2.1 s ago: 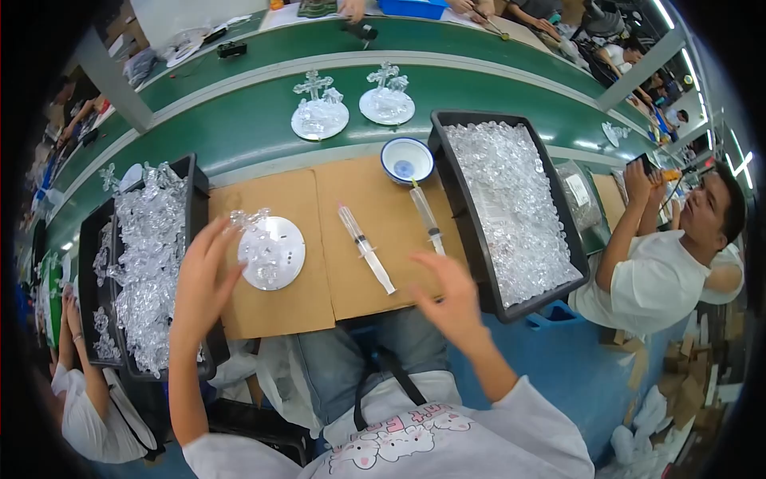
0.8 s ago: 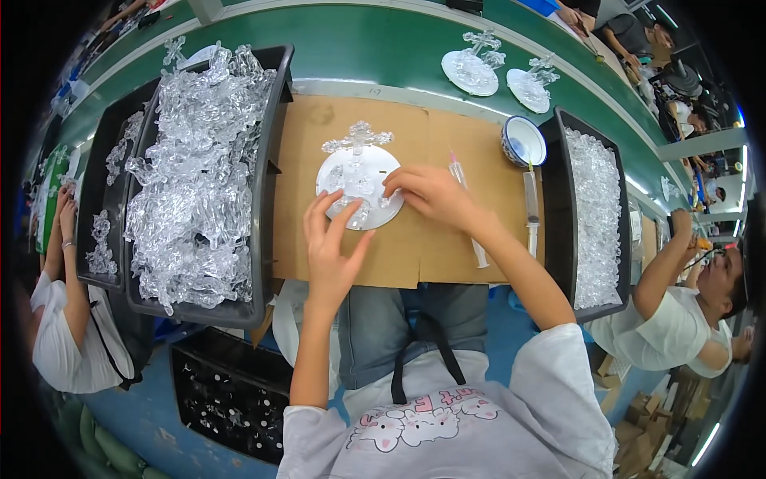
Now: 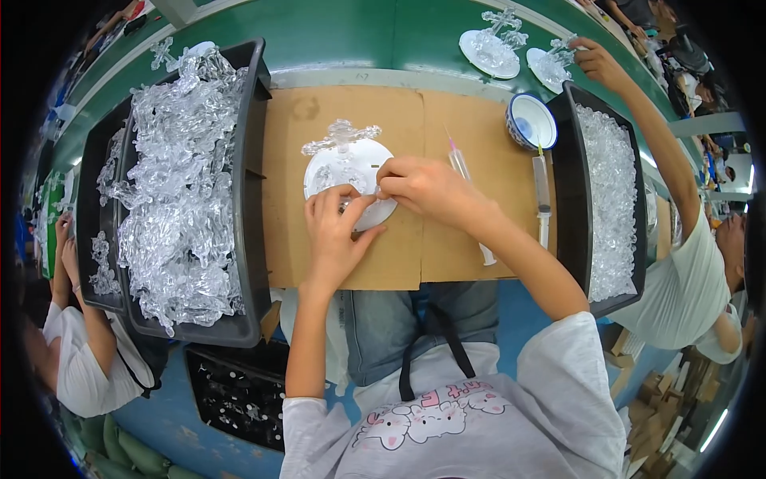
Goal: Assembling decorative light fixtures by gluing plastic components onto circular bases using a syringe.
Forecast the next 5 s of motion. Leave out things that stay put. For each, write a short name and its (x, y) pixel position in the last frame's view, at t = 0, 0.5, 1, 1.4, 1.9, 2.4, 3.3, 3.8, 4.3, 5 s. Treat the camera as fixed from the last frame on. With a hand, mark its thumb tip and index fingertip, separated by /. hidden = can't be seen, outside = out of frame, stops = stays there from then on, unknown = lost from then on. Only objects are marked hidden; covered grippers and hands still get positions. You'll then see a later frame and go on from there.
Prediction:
white round base with clear cross: (349, 182) (351, 184) (360, 204) (365, 209) (369, 212) (368, 212) (368, 213) (358, 197) stops
syringe with pink needle: (469, 195) (467, 196) (489, 276) (490, 266) (492, 270) (491, 271) (500, 272) (481, 193) (459, 252) (459, 252)
small clear plastic piece: (375, 196) (378, 194) (380, 213) (385, 218) (388, 222) (385, 224) (386, 225) (385, 205) stops
left hand: (378, 227)/(373, 201) (370, 230)/(366, 206) (373, 255)/(366, 227) (379, 260)/(372, 232) (381, 265)/(372, 237) (382, 267)/(372, 237) (382, 268)/(372, 237) (378, 241)/(376, 216) (207, 233)/(200, 207) (230, 230)/(209, 216)
right hand: (391, 197)/(388, 192) (478, 226)/(476, 200) (519, 300)/(511, 282) (524, 292)/(513, 275) (533, 297)/(520, 284) (536, 299)/(525, 289) (543, 299)/(536, 288) (489, 219)/(494, 202) (493, 235)/(508, 199) (458, 270)/(458, 228)

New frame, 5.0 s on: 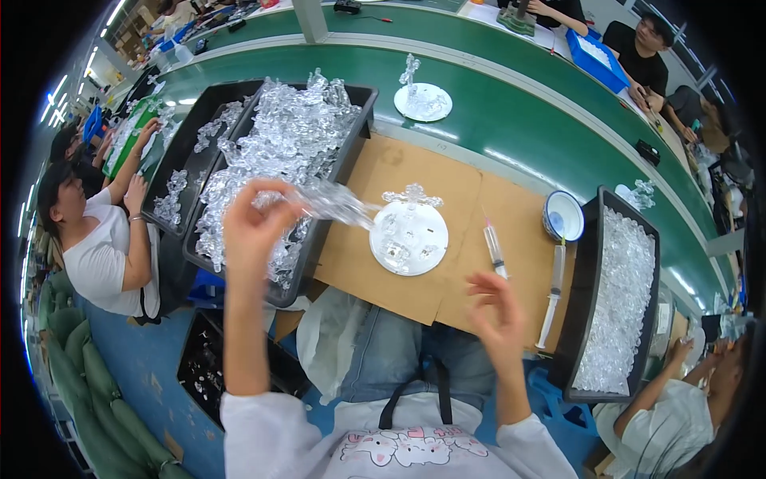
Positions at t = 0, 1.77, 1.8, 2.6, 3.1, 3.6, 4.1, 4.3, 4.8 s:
white round base with clear cross: (423, 102) (423, 102) (423, 102) (423, 102) (423, 102) (423, 102) (423, 102) (423, 102) (493, 126)
clear plastic figurine: (328, 202) (437, 215) (438, 217) (435, 210) (440, 211) (429, 214) (432, 223) (427, 221) (424, 232)
left hand: (308, 212)/(298, 195) (412, 196)/(413, 186) (412, 196)/(413, 186) (415, 196)/(415, 187) (413, 195)/(415, 186) (415, 198)/(416, 189) (419, 209)/(409, 175) (418, 219)/(409, 183) (415, 217)/(410, 204)
right hand: (464, 309)/(474, 275) (442, 225)/(448, 213) (443, 224)/(450, 212) (443, 219)/(449, 209) (453, 211)/(458, 210) (440, 223)/(447, 211) (454, 232)/(457, 209) (531, 140)/(533, 115) (517, 111)/(518, 106)

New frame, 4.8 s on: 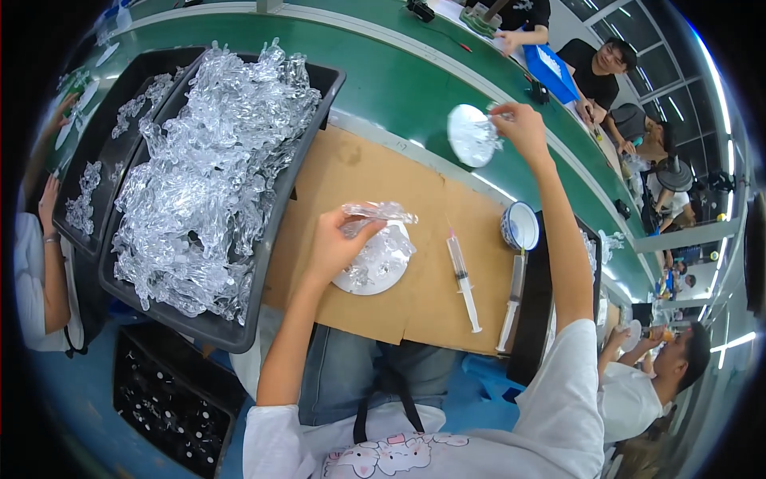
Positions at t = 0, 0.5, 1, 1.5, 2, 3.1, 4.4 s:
white round base with clear cross: (370, 255) (350, 311) (346, 319) (370, 310) (379, 318) (364, 330) (413, 310)
white round base with clear cross: (472, 135) (365, 173) (357, 179) stops
syringe with pink needle: (463, 280) (463, 280) (463, 280) (500, 329) (528, 335) (519, 341) (544, 359)
small clear plastic piece: hidden (376, 329) (374, 328) (396, 309) (400, 330) (392, 345) hidden
clear plastic figurine: (394, 244) (363, 300) (352, 293) (373, 277) (376, 298) (362, 313) (425, 307)
left hand: (385, 228)/(377, 212) (325, 280)/(316, 264) (305, 280)/(302, 260) (330, 264)/(322, 241) (330, 286)/(323, 259) (315, 305)/(309, 283) (367, 287)/(358, 275)
right hand: (491, 121)/(492, 116) (376, 141)/(377, 124) (455, 280)/(472, 247) (523, 353)/(519, 334) (573, 350)/(558, 336) (569, 361)/(555, 353) (559, 385)/(559, 374)

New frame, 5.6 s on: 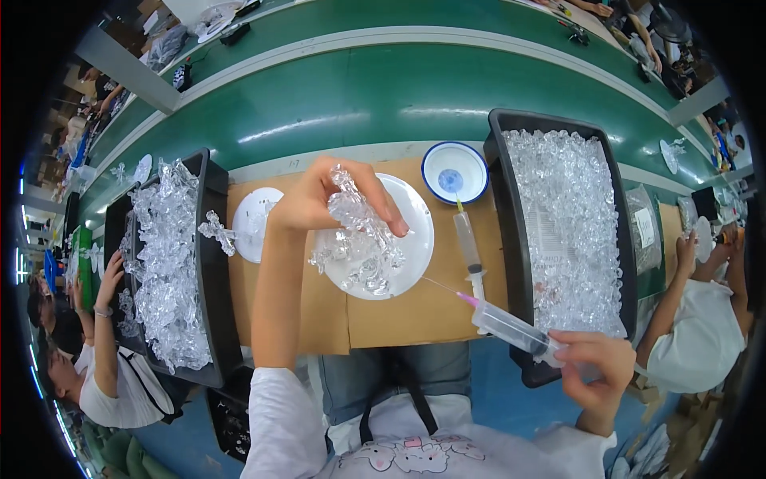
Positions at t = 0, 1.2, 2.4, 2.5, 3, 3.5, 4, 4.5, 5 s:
white round base with clear cross: (375, 236) (361, 218) (370, 128) stops
white round base with clear cross: (255, 224) (255, 224) (255, 224) (260, 226) (292, 270) (308, 283) stops
syringe with pink needle: (527, 338) (501, 331) (412, 306) stops
clear plastic figurine: (378, 263) (355, 217) (383, 97) stops
clear plastic figurine: hidden hidden hidden hidden hidden (181, 187) (255, 218) (342, 236) (343, 236)
left hand: (367, 231)/(380, 215) (347, 187)/(359, 168) (251, 230)/(233, 235) (243, 217)/(228, 223) (275, 242)/(268, 232) (301, 253)/(297, 240) (298, 259)/(294, 244) stops
right hand: (567, 364)/(562, 352) (527, 367)/(524, 356) (454, 334)/(469, 302) (473, 353)/(485, 324) (210, 229)/(208, 214) (188, 196)/(184, 184) (247, 214)/(262, 202) (333, 238)/(341, 224) (336, 243)/(345, 230)

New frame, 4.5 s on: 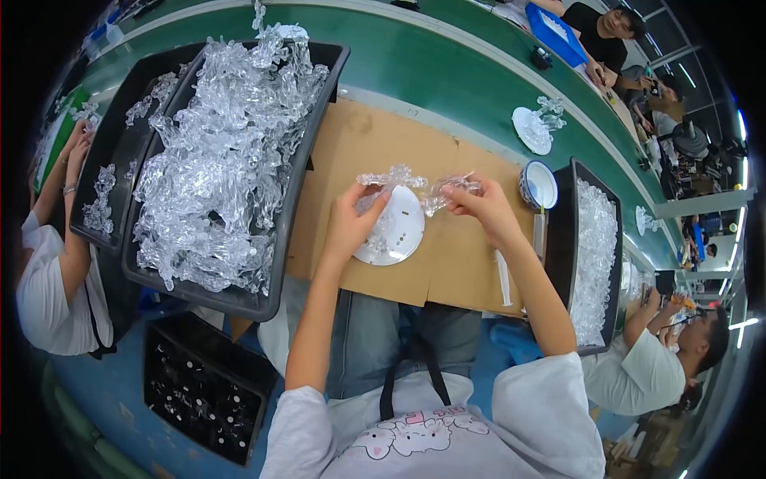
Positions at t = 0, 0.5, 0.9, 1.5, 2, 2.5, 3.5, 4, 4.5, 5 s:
white round base with clear cross: (388, 224) (385, 226) (387, 232) (385, 235) (391, 227) (418, 224) (417, 219) (432, 245) (431, 262) (444, 269)
syringe with pink needle: (503, 275) (503, 275) (503, 275) (503, 275) (503, 275) (503, 275) (500, 253) (538, 290) (536, 295) (542, 298)
clear plastic figurine: (450, 193) (445, 193) (436, 191) (422, 203) (399, 210) (378, 196) (395, 194) (410, 212) (415, 223) (416, 227)
left hand: (388, 195)/(383, 184) (392, 195)/(386, 181) (398, 192)/(393, 178) (396, 193)/(392, 179) (385, 191)/(379, 186) (357, 179)/(352, 167) (386, 192)/(379, 179) (392, 213)/(387, 200) (396, 224)/(389, 204) (398, 227)/(388, 206)
right hand: (448, 190)/(445, 183) (441, 196)/(443, 190) (432, 196)/(436, 192) (417, 213)/(430, 198) (565, 231)/(565, 220) (566, 231)/(574, 221) (498, 286)/(502, 261) (560, 323)/(552, 307) (569, 330)/(555, 316) (574, 329)/(560, 316)

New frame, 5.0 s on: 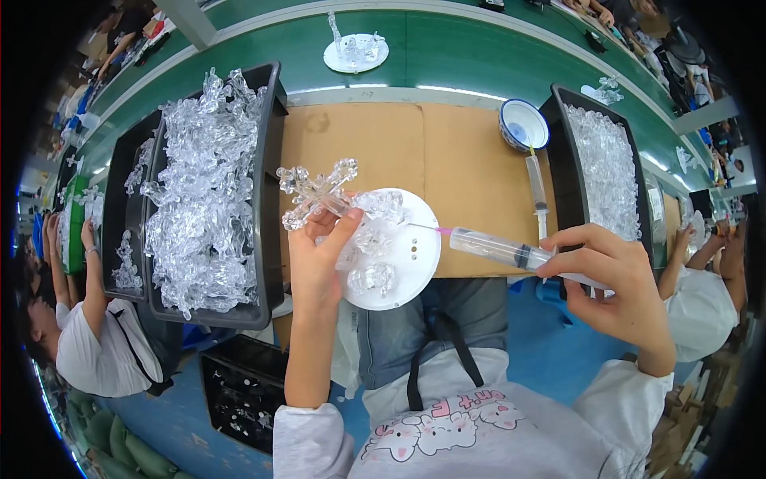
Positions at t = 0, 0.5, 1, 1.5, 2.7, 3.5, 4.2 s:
white round base with clear cross: (385, 248) (376, 256) (387, 262) (392, 267) (409, 262) (346, 230) (349, 212)
white round base with clear cross: (356, 53) (356, 53) (356, 53) (356, 53) (356, 53) (356, 53) (473, 52)
syringe with pink needle: (521, 255) (515, 261) (520, 259) (535, 264) (543, 275) (508, 247) (482, 193)
clear plastic figurine: (379, 208) (373, 221) (380, 226) (382, 249) (396, 277) (342, 221) (353, 196)
left hand: (357, 214)/(349, 196) (357, 222)/(349, 203) (363, 228)/(357, 209) (358, 251)/(360, 224) (369, 260)/(368, 252) (327, 217)/(326, 203) (333, 195)/(332, 184)
right hand: (581, 285)/(555, 273) (565, 282)/(545, 282) (567, 282)/(551, 274) (577, 287)/(567, 282) (597, 290)/(588, 288) (534, 278)/(526, 258) (476, 37)/(500, 24)

